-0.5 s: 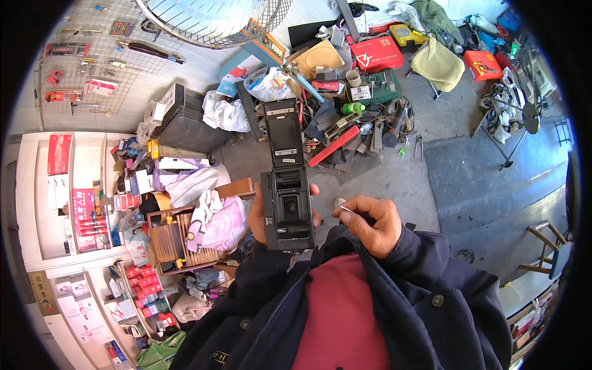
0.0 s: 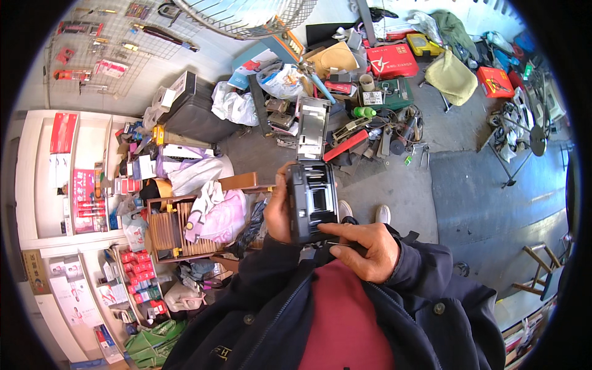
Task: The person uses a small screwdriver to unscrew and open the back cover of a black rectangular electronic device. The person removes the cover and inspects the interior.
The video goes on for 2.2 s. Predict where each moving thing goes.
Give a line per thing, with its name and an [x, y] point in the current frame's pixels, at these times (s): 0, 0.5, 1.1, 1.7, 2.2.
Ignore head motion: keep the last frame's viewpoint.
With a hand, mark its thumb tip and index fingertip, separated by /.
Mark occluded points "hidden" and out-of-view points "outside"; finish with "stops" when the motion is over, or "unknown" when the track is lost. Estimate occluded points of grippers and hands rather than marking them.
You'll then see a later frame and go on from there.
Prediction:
small metal screwdriver: [337, 244] [335, 245] [342, 236] [354, 218] [357, 212]
right hand: [340, 249]/[325, 225] [333, 253]/[320, 230] [341, 242]/[328, 224] [351, 225]/[342, 215] [354, 217]/[345, 203]

